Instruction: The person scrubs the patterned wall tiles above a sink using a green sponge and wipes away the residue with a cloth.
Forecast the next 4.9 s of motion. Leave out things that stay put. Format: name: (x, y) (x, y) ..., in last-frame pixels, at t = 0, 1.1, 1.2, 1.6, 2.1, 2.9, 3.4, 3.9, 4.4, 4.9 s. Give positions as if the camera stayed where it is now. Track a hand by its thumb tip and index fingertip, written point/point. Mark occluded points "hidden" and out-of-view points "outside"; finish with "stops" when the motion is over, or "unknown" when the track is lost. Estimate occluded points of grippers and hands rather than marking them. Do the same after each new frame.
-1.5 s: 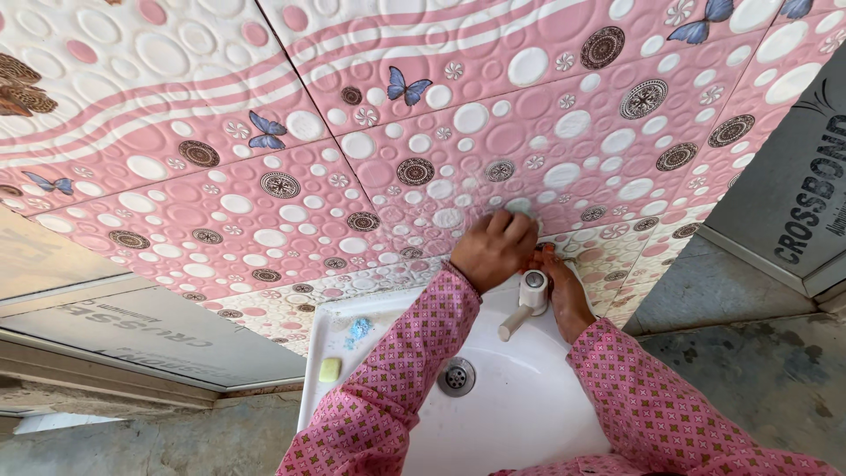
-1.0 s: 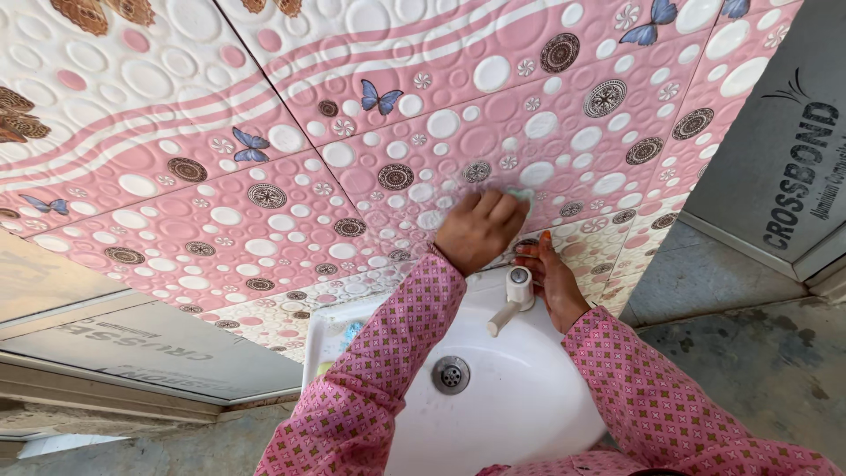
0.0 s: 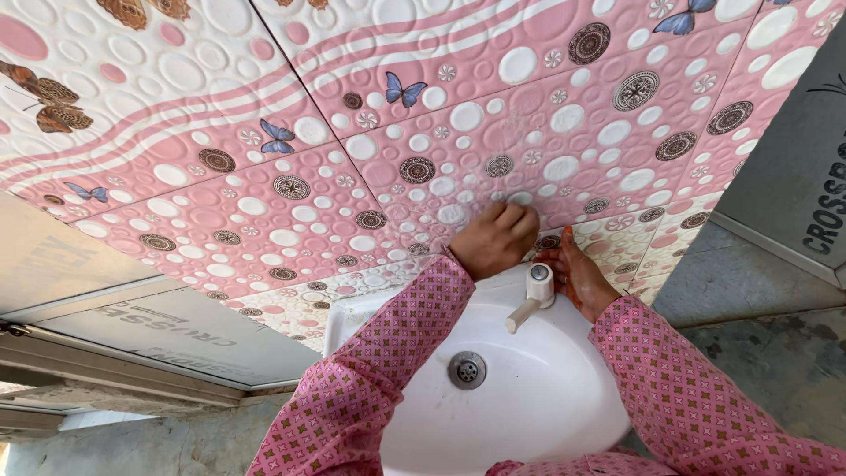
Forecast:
green scrubbing sponge: (518, 202) (535, 168) (541, 195) (552, 133) (487, 135) (466, 205) (466, 216) hidden hidden hidden
left hand: (522, 238)/(529, 222) (526, 207)/(537, 184) (534, 228)/(547, 203) (537, 177)/(553, 144) (487, 163)/(502, 136) (476, 223)/(491, 198) (467, 242)/(470, 221) (479, 283)/(483, 269) (485, 284)/(490, 275) (484, 286)/(494, 271)
right hand: (566, 233)/(539, 259) (562, 234)/(537, 262) (568, 233)/(534, 257) (569, 239)/(537, 268) (557, 244)/(527, 268) (548, 242)/(529, 266) (547, 243)/(529, 266) (553, 250)/(545, 258) (548, 257)/(537, 264) (545, 255)/(535, 267)

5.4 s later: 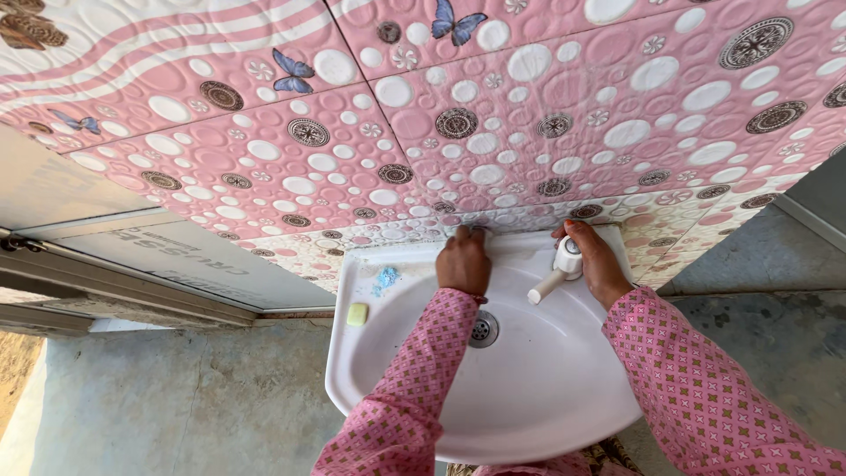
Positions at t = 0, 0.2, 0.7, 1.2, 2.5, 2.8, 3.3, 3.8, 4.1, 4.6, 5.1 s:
green scrubbing sponge: (471, 229) (482, 235) (476, 237) (590, 240) (565, 235) (576, 250) (554, 247) (547, 242) (544, 238) (520, 265) (557, 246)
left hand: (476, 252)/(483, 241) (497, 258)/(502, 253) (479, 251)/(469, 230) (570, 247)/(585, 221) (593, 272)/(595, 241) (572, 287)/(583, 269) (558, 267)/(540, 261) (565, 271)/(541, 264) (555, 275)/(534, 273) (536, 261)/(530, 272) (550, 264)/(542, 255)
right hand: (575, 225)/(562, 233) (575, 225)/(561, 238) (575, 221)/(557, 239) (607, 213)/(572, 210) (610, 205)/(559, 218) (583, 221)/(554, 221) (587, 215)/(551, 229) (583, 218)/(551, 230) (583, 215)/(550, 229) (585, 217)/(552, 230) (591, 219)/(560, 226)

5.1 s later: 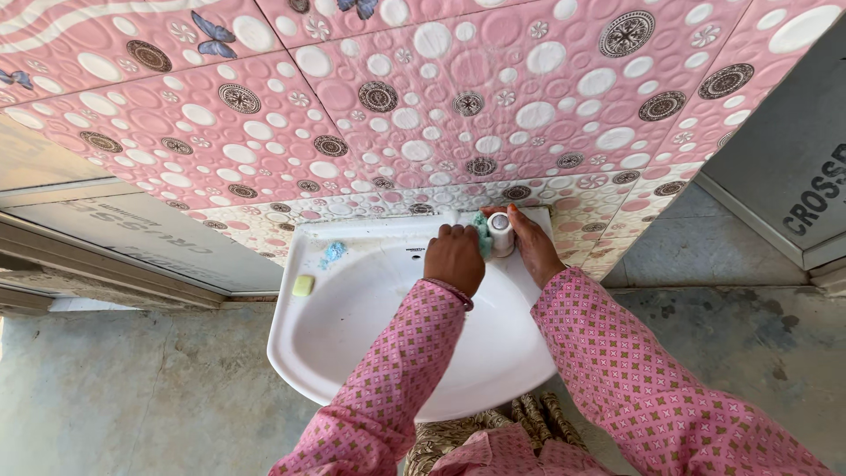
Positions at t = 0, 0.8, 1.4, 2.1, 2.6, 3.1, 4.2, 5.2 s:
green scrubbing sponge: (482, 234) (507, 216) (586, 178) (593, 173) (606, 179) (565, 187) (591, 185) (565, 178)
left hand: (476, 251)/(469, 243) (511, 226)/(493, 206) (588, 191)/(580, 163) (597, 182)/(578, 170) (608, 191)/(595, 178) (564, 190)/(551, 183) (593, 189)/(574, 184) (570, 185)/(559, 173)
right hand: (513, 209)/(487, 215) (552, 181)/(537, 174) (616, 181)/(594, 158) (625, 177)/(590, 149) (621, 180)/(588, 143) (628, 189)/(589, 146) (625, 192)/(586, 154) (630, 179)/(603, 162)

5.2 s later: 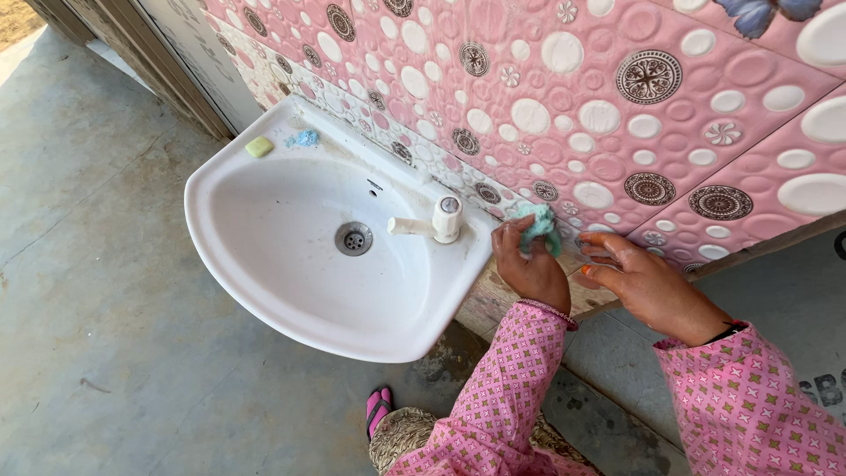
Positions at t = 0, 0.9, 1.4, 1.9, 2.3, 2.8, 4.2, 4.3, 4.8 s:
green scrubbing sponge: (537, 225) (541, 245) (562, 253) (543, 252) (569, 264) (523, 253) (519, 269) (553, 276) (555, 269)
left hand: (538, 235)/(534, 215) (544, 257)/(536, 235) (557, 263)/(549, 243) (551, 265)/(540, 242) (568, 264)/(553, 257) (525, 248)/(514, 246) (532, 267)/(520, 267) (539, 269)/(527, 267) (551, 269)/(537, 264)
right hand: (589, 268)/(581, 241) (583, 277)/(591, 261) (602, 284)/(604, 254) (598, 287)/(595, 243) (593, 285)/(587, 240) (588, 262)/(575, 254) (573, 271)/(567, 253) (572, 271)/(564, 256) (564, 275)/(559, 254)

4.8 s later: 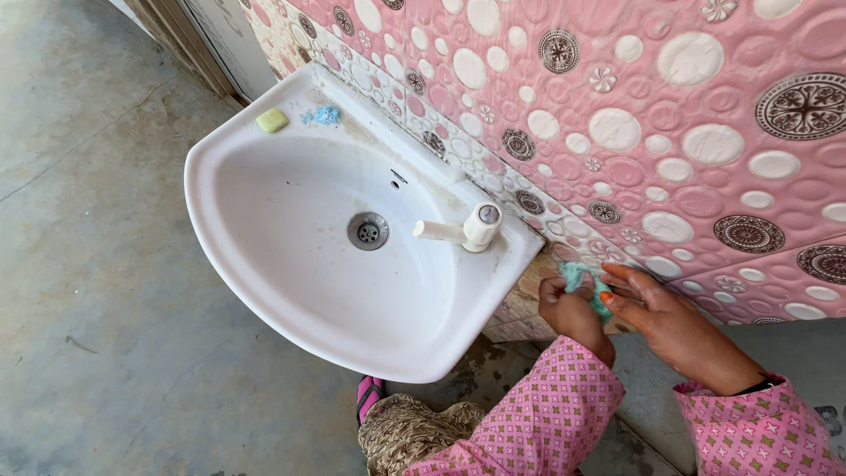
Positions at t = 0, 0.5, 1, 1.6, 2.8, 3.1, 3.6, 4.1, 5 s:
green scrubbing sponge: (586, 284) (541, 282) (558, 271) (566, 278) (555, 223) (577, 243) (566, 216) (609, 248) (544, 249)
left hand: (582, 283)/(567, 276) (546, 266)/(534, 261) (574, 261)/(561, 262) (572, 272)/(555, 261) (572, 259)/(539, 220) (610, 292)/(577, 245) (602, 255)/(563, 210) (635, 292)/(601, 241) (515, 348)/(526, 318)
right hand: (606, 299)/(599, 272) (599, 302)/(597, 272) (615, 283)/(599, 270) (667, 263)/(627, 269) (687, 255)/(630, 272) (691, 260)/(627, 274) (699, 267)/(637, 275) (714, 255)/(630, 270) (541, 270)/(550, 253)

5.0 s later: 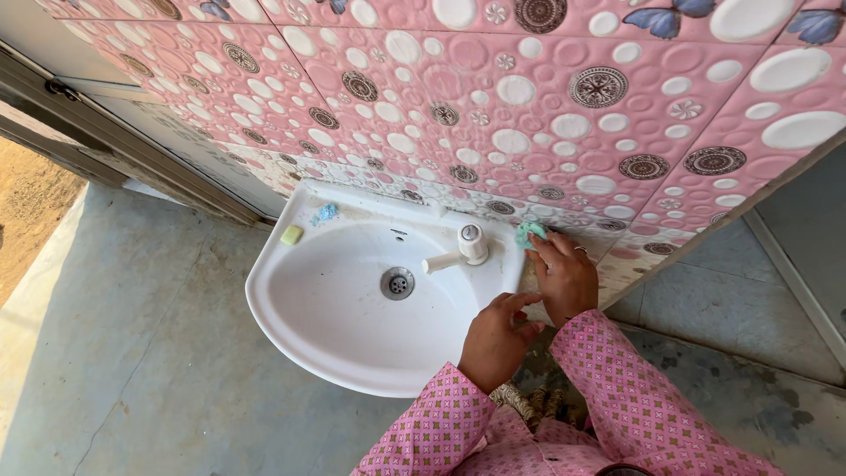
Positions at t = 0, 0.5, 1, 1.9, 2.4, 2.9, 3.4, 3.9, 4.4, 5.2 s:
green scrubbing sponge: (530, 234) (516, 238) (519, 249) (520, 241) (508, 248) (512, 243) (501, 245) (496, 241) (501, 248) (503, 253)
left hand: (538, 330)/(537, 300) (431, 322)/(441, 307) (393, 340)/(400, 325) (490, 229)/(500, 224) (470, 226)/(479, 229) (460, 246)/(477, 233) (449, 243)/(468, 242) (432, 235)/(476, 227) (444, 232)/(483, 231) (442, 233)/(484, 231)
right hand: (536, 253)/(536, 235) (507, 262)/(501, 234) (511, 263)/(525, 245) (529, 268)/(525, 243) (510, 275)/(509, 254) (522, 263)/(516, 252) (504, 262)/(499, 245) (503, 269)/(492, 241) (511, 257)/(498, 239) (525, 267)/(514, 245)

